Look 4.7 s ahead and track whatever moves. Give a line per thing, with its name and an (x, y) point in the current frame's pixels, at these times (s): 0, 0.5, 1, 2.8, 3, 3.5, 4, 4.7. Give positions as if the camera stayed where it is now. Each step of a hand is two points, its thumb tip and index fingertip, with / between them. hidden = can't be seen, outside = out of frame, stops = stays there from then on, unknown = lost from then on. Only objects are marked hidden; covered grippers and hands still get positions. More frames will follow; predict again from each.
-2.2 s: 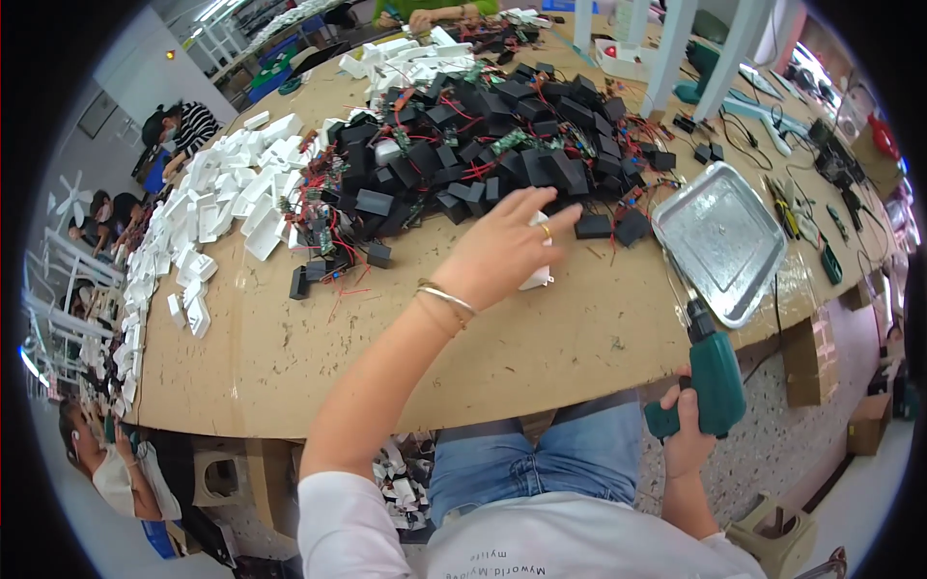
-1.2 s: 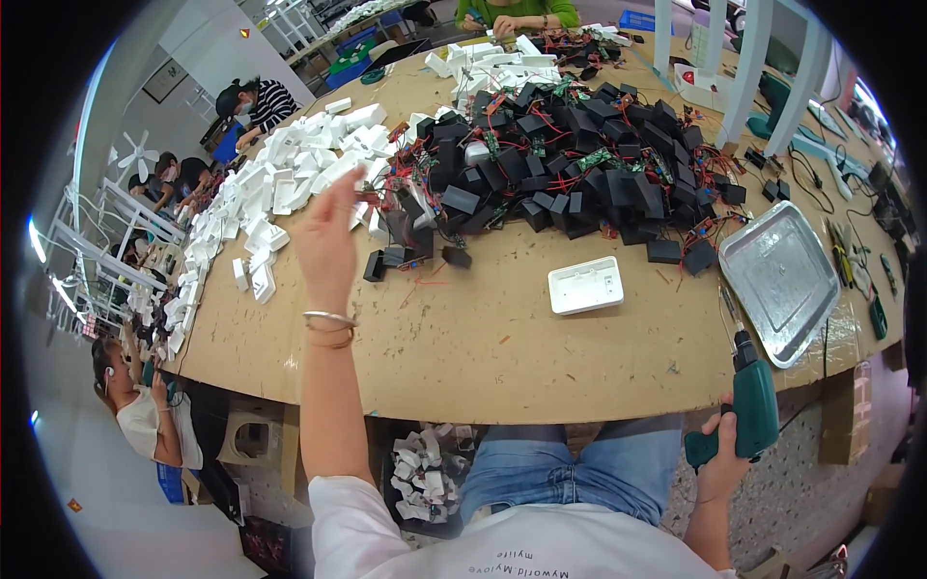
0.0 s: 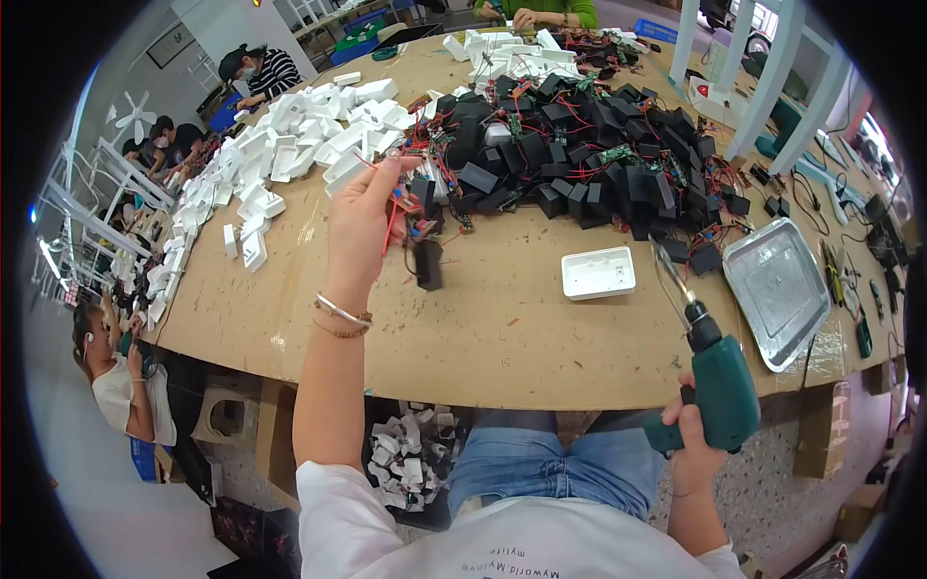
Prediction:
green soldering gun: (723, 385) (743, 314) (730, 320) (757, 385) (790, 383) (782, 399) (769, 423) (752, 460)
white plastic case: (598, 272) (598, 272) (598, 272) (598, 272) (598, 272) (602, 272) (615, 316) (641, 324)
black box with circuit board and red wires: (427, 263) (566, 354) (615, 392) hidden (557, 380) (504, 290) (522, 304) (540, 320)
left hand: (391, 157)/(417, 167) (535, 212)/(571, 248) (581, 269)/(597, 312) (645, 370)/(648, 384) (596, 353)/(592, 359) (602, 277)/(594, 277) (612, 339)/(609, 331) (633, 355)/(624, 347)
right hand: (681, 407)/(694, 371) (670, 331)/(682, 279) (634, 352)/(661, 303) (665, 394)/(707, 353) (703, 382)/(742, 346) (700, 397)/(740, 361) (691, 426)/(729, 395) (702, 474)/(728, 431)

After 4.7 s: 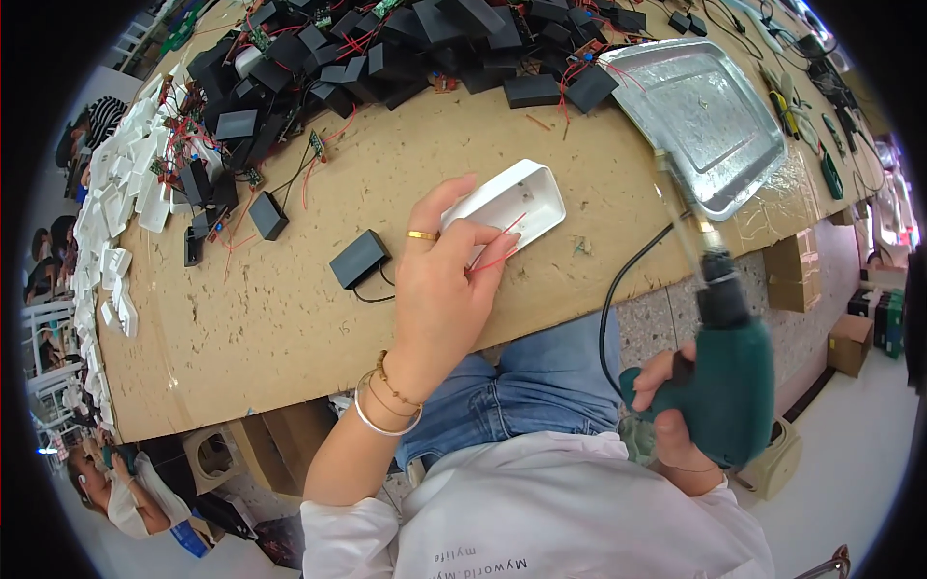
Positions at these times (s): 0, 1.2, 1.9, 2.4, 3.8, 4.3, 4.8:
green soldering gun: (731, 385) (663, 385) (648, 373) (654, 366) stops
white plastic case: (508, 207) (528, 211) (535, 213) (538, 214) hidden hidden (539, 214)
left hand: (513, 254)/(495, 247) (515, 232)/(510, 235) (521, 237)/(518, 233) (520, 235)/(518, 237) unknown
right hand: (658, 415)/(687, 338) (598, 418)/(613, 377) (590, 409)/(606, 377) (601, 411)/(594, 383) (616, 412)/(599, 383) (601, 409)/(593, 392) (618, 414)/(611, 383)

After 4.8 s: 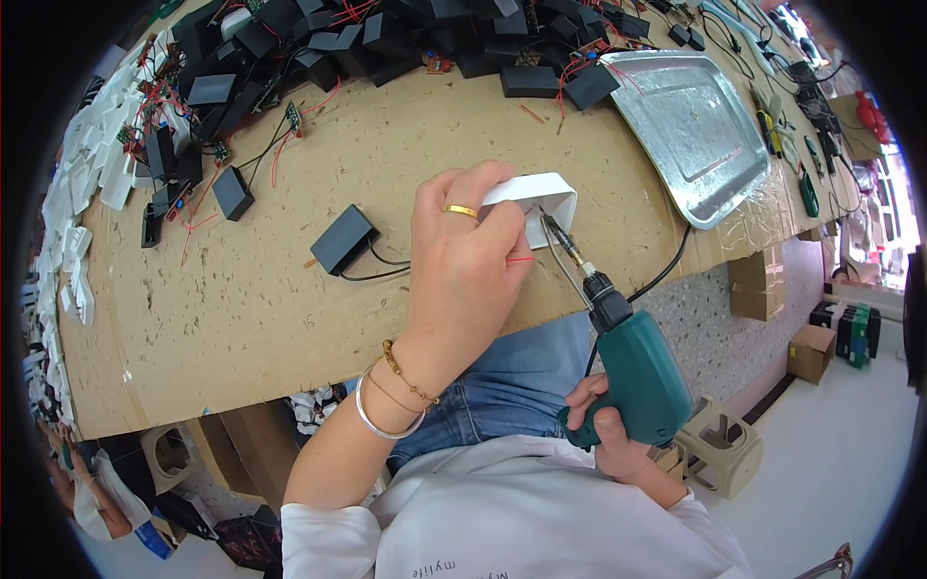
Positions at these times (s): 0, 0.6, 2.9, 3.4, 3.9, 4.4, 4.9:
green soldering gun: (642, 373) (639, 375) (639, 384) (636, 379) (644, 381) (659, 406) (669, 412)
right hand: (601, 419)/(590, 386) (599, 420)/(589, 385) (587, 425)/(573, 397) (592, 423)/(573, 389) (587, 423)/(576, 395) (607, 452)/(592, 398) (621, 463)/(606, 399)

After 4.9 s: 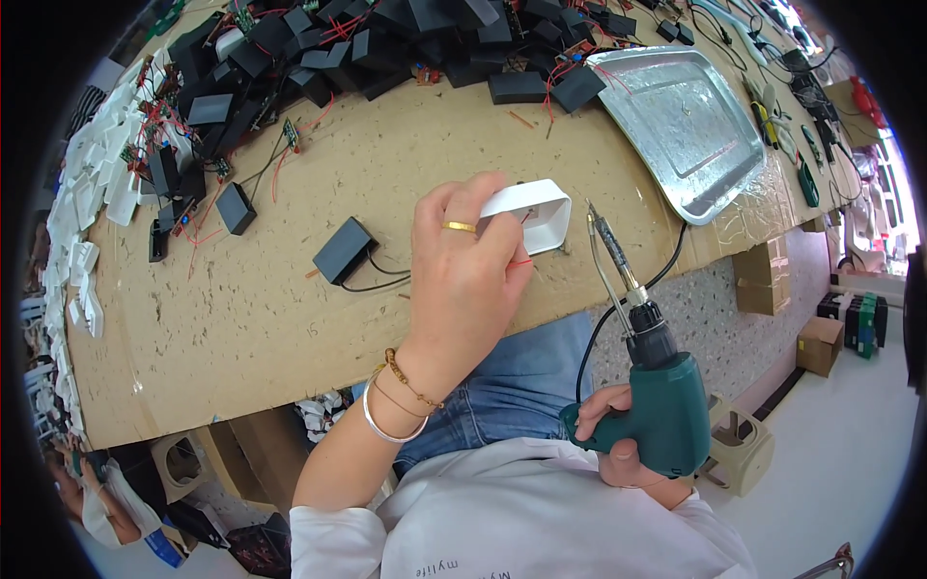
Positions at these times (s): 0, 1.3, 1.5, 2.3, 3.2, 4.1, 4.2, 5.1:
green soldering gun: (668, 410) (663, 392) (667, 386) (676, 392) (667, 411) (650, 389) stops
white plastic case: (524, 216) (543, 209) (549, 192) (550, 217) (569, 227) stops
black box with circuit board and red wires: (343, 250) (377, 245) (405, 246) (407, 264) (427, 260) stops
left hand: (511, 251)/(506, 240) (515, 234)/(514, 235) (537, 271)/(538, 269) (535, 239)/(532, 231) (548, 249)/(549, 251) (549, 246)/(552, 236) stops
right hand: (621, 462)/(605, 399) (626, 438)/(600, 395) (631, 436)/(613, 383) (633, 435)/(617, 386) (616, 455)/(615, 399) (596, 423)/(595, 401) (595, 422)/(594, 400) (594, 415)/(592, 397)

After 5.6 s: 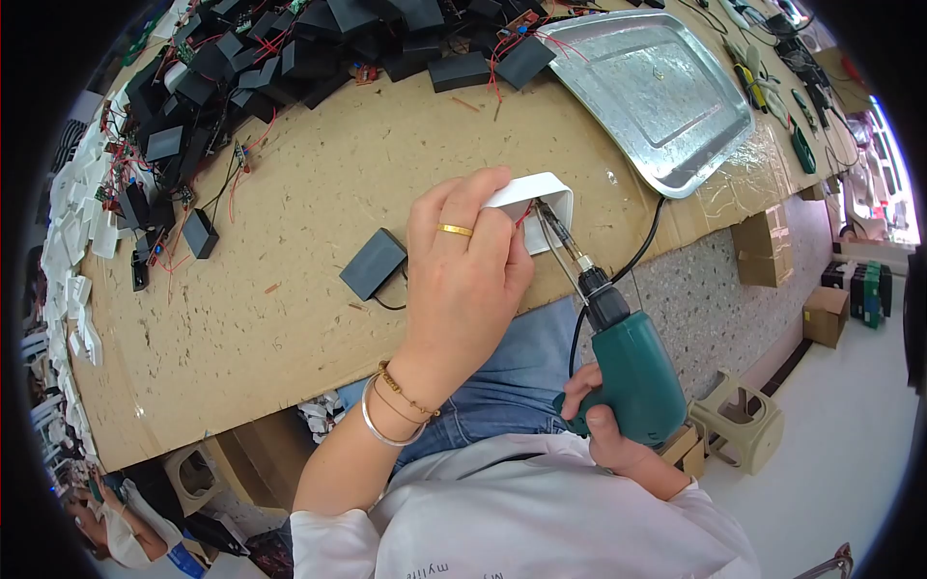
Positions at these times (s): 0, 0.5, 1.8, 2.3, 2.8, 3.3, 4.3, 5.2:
green soldering gun: (637, 373) (641, 378) (638, 386) (664, 415) (689, 436) (688, 424) (681, 374) (650, 306)
white plastic case: (527, 211) (528, 212) (529, 212) (530, 213) (531, 213) (528, 214) (276, 431) hidden
left hand: (507, 233)/(507, 217) (507, 233)/(506, 219) (509, 235)/(506, 226) (508, 237)/(505, 242) (509, 235)/(505, 241) (520, 247)/(508, 217) (287, 439)/(270, 438) (113, 241)/(108, 247)
right hand: (578, 412)/(576, 388) (586, 416)/(582, 376) (578, 421)/(574, 394) (599, 440)/(589, 405) (604, 471)/(617, 419) (622, 459)/(608, 403) (647, 424)/(612, 335) (599, 361)/(587, 292)

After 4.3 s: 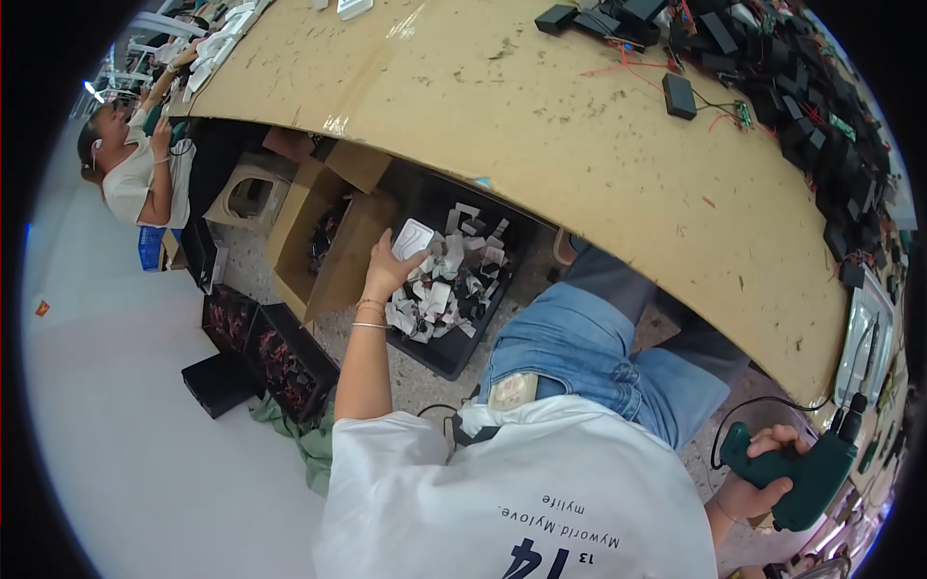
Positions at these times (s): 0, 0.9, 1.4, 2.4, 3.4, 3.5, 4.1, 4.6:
green soldering gun: (814, 475) (817, 437) (817, 456) (832, 433) (865, 406) (867, 405) (870, 414) (823, 419)
black box with circuit board and red wires: (679, 97) (679, 97) (679, 97) (720, 359) hidden hidden (664, 277) hidden
white plastic case: hidden outside (777, 244) (813, 219) (813, 219) (813, 219) (782, 207) (804, 297)
left hand: (418, 255)/(397, 239) outside (765, 223)/(780, 203) (822, 334)/(824, 321) (802, 395)/(797, 388) (803, 382)/(792, 380) (768, 189)/(757, 185) (774, 329)/(775, 318)
right hand: (785, 489)/(796, 435) (792, 440)/(799, 405) (794, 458)/(802, 415) (789, 370)/(836, 357) (814, 380)/(849, 364) (815, 387)/(846, 366) (825, 385)/(853, 367) (783, 382)/(815, 376)

